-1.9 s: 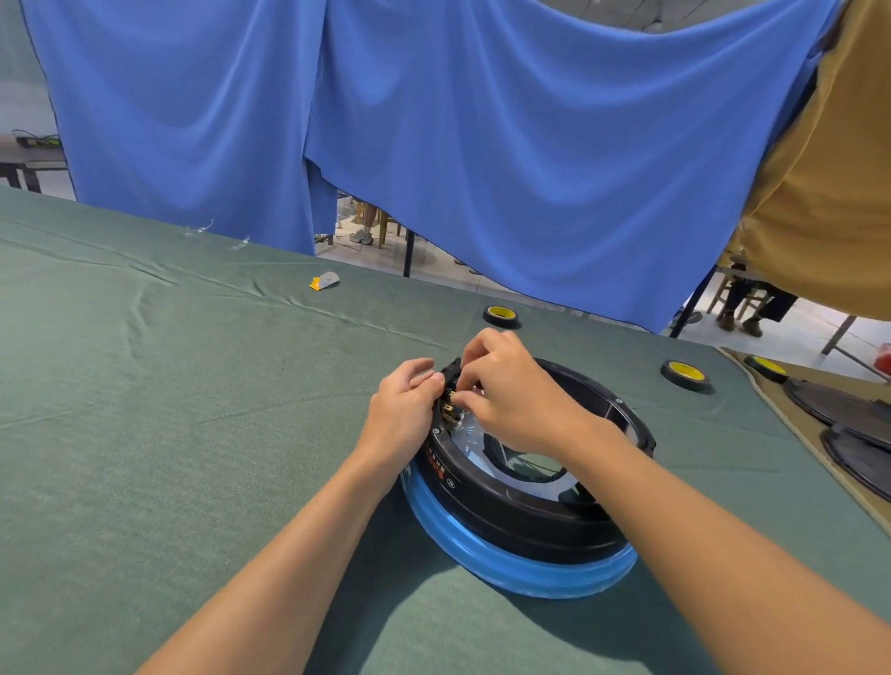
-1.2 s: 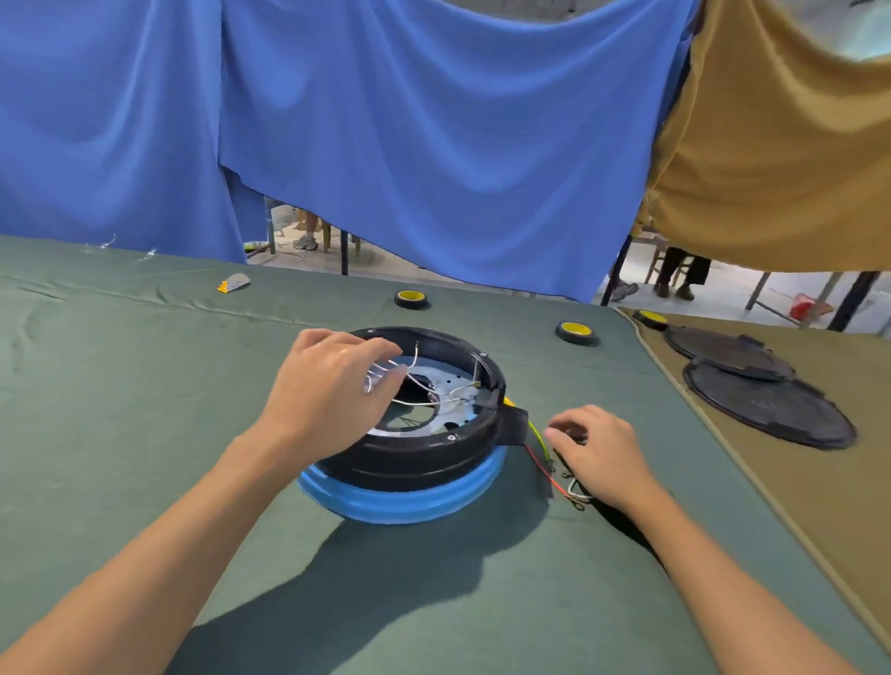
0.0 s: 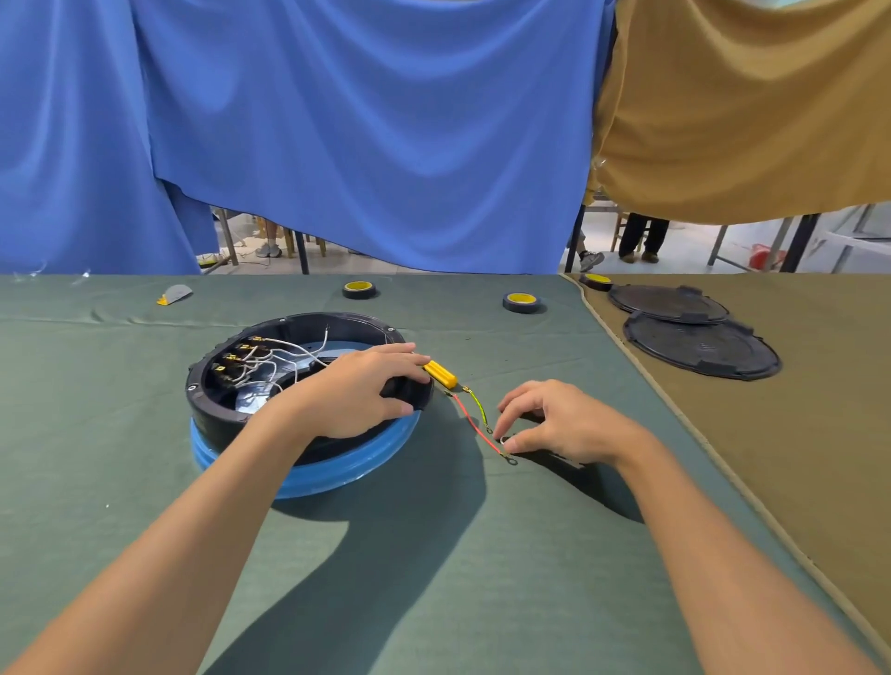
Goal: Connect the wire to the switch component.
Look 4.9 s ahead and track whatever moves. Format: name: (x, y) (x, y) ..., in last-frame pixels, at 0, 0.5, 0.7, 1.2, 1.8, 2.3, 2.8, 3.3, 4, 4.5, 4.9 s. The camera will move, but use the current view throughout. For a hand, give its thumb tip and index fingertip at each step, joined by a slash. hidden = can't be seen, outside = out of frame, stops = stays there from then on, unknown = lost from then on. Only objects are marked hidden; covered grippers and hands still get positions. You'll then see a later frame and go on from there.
round black and blue cooker base: (309, 405) (305, 404) (303, 405) (300, 407) (300, 407) (319, 410) (338, 409) (339, 411) (340, 411) (338, 412) (311, 405)
short white wire: (504, 441) (499, 395) (471, 394) (425, 347) (350, 346) (272, 371) (261, 390) (260, 393) (258, 394) (251, 393) hidden
left hand: (411, 403)/(432, 372) (426, 383)/(440, 373) (434, 383)/(438, 388) (411, 352)/(416, 358) (327, 328)/(327, 327) (202, 340)/(227, 341) (211, 354)/(218, 339) (215, 356)/(223, 342) (215, 354)/(226, 344) (212, 356)/(220, 341) (208, 334)/(222, 316)
right hand: (501, 448)/(492, 440) (485, 384)/(485, 372) (463, 381)/(468, 371) (431, 355)/(435, 346) (334, 327)/(327, 333) (263, 350)/(264, 359) (248, 366)/(247, 371) (244, 372)/(242, 371) (243, 368)/(238, 371) (232, 363)/(232, 371) (387, 317)/(381, 325)

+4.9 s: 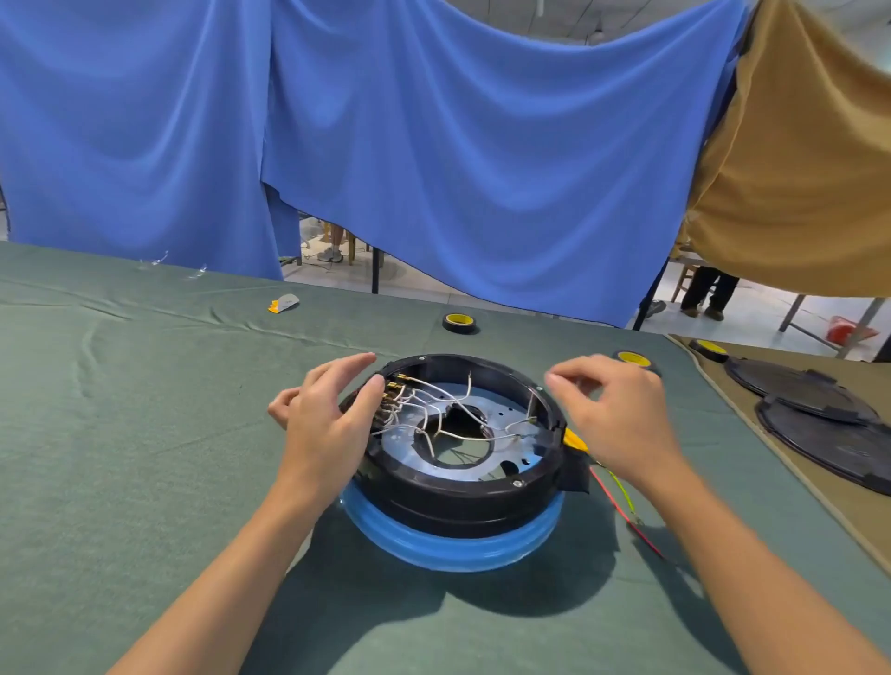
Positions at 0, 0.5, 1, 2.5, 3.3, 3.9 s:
round black and blue cooker base: (455, 461) (455, 461) (455, 461) (455, 460) (432, 483) (431, 483)
yellow-green wire: (622, 491) (605, 466) (618, 450) hidden hidden hidden
left hand: (378, 374)/(384, 355) (542, 371)/(545, 373) (559, 385)/(565, 385) (517, 410)/(519, 415) (494, 391)/(495, 402) (503, 401)/(504, 408)
right hand: (551, 380)/(545, 388) (607, 467)/(605, 473) (627, 447)/(623, 453) (587, 435)/(579, 448) (532, 432)/(520, 399) (538, 409)/(516, 421)

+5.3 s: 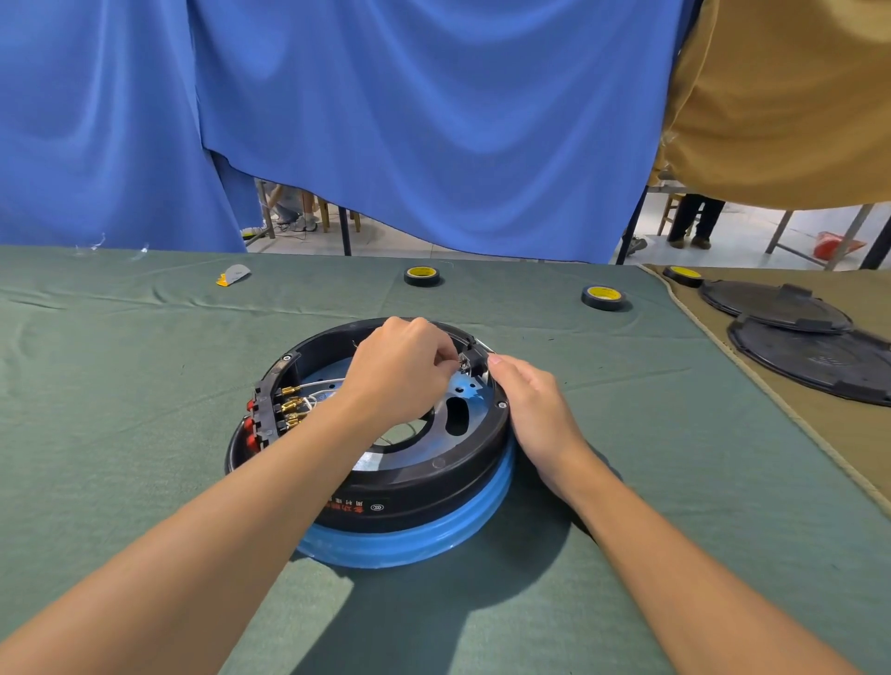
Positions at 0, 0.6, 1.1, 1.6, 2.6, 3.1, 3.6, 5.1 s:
red wire: hidden hidden hidden (611, 476) (611, 476) (611, 476) (611, 476) (567, 430)
left hand: (451, 352)/(456, 357) (456, 355)/(458, 361) (452, 352)/(451, 359) (452, 356)/(453, 358) (458, 341)/(468, 344) (452, 361)/(453, 362) (452, 353)/(453, 359) (505, 358)/(501, 354)
right hand: (492, 352)/(489, 386) (493, 356)/(489, 393) (493, 354)/(472, 337) (495, 356)/(475, 337) (493, 355)/(474, 337) (495, 361)/(479, 342) (496, 363)/(478, 342) (579, 423)/(572, 429)

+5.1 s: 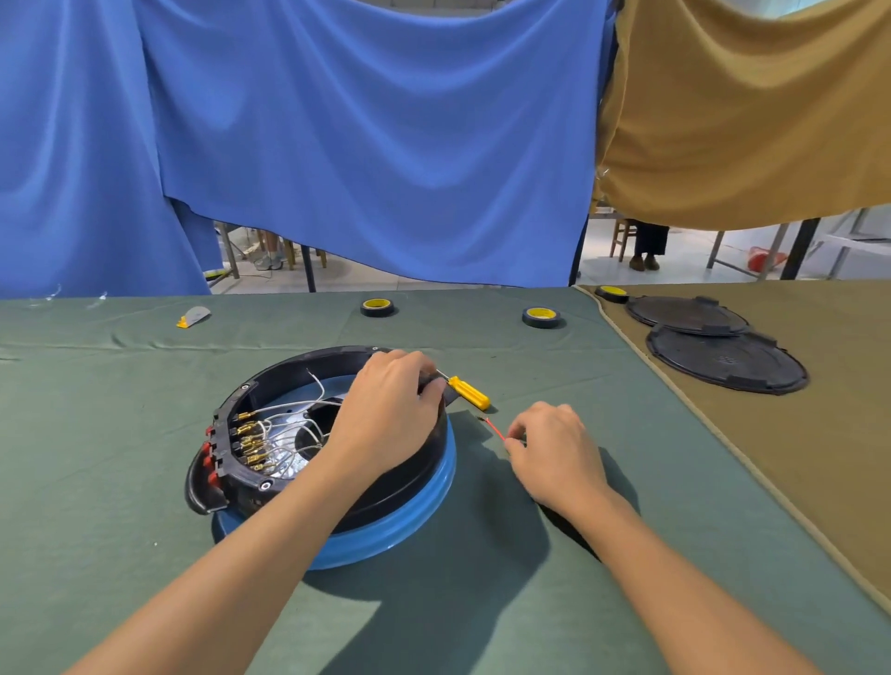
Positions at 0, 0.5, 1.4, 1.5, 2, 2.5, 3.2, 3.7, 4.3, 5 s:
red wire: (496, 433) (482, 369) hidden hidden hidden hidden hidden hidden hidden (368, 419)
left hand: (436, 373)/(435, 371) (432, 354)/(438, 346) (368, 324)/(379, 326) (384, 350)/(392, 353) (397, 378)/(396, 380) (404, 377)/(393, 376) (403, 381)/(393, 380) (401, 388)/(396, 375) (398, 386)/(398, 385) (329, 377)/(304, 364)
right hand: (509, 427)/(505, 434) (495, 387)/(489, 394) (449, 341)/(443, 354) (445, 344)/(437, 362) (449, 352)/(434, 379) (448, 359)/(436, 384) (435, 369)/(420, 376) (435, 368)/(422, 362) stops

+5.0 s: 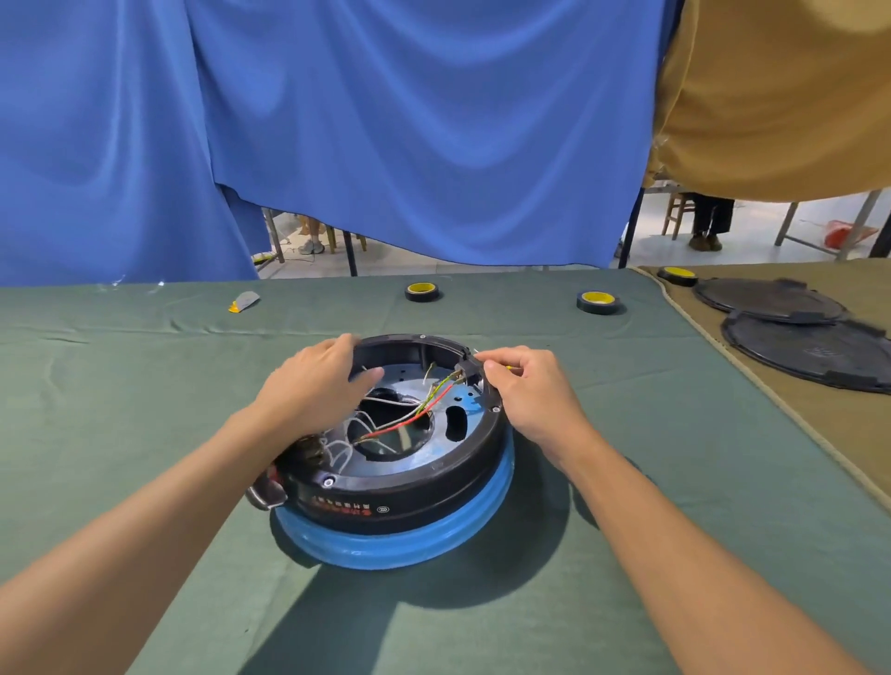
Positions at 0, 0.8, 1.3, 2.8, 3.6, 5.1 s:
round black and blue cooker base: (393, 450) (418, 472) (414, 474) (414, 475) (416, 475) (416, 455)
left hand: (378, 366)/(352, 351) (402, 369)/(394, 367) (415, 367)/(412, 359) (428, 374)/(442, 372) (441, 381)/(442, 384) (448, 368)/(452, 374)
right hand: (492, 359)/(471, 356) (489, 348)/(461, 350) (485, 345)/(459, 348) (485, 344)/(460, 345) (484, 347)/(459, 349) (504, 350)/(485, 341)

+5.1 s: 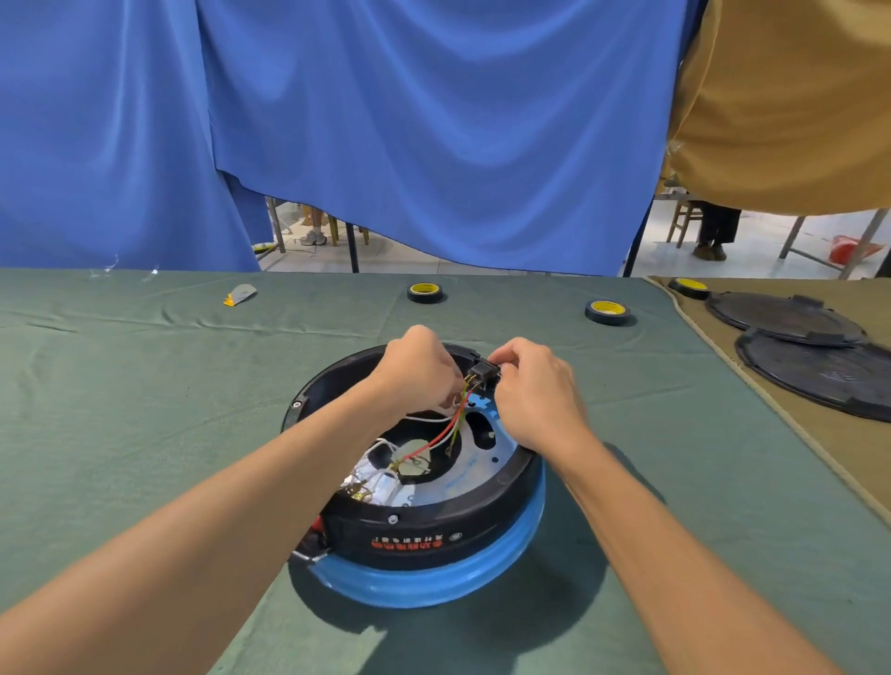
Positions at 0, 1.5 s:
round black and blue cooker base: (415, 473) (435, 393)
left hand: (452, 380)/(456, 386) (434, 442)/(345, 372)
right hand: (513, 364)/(493, 352) (484, 416)/(534, 347)

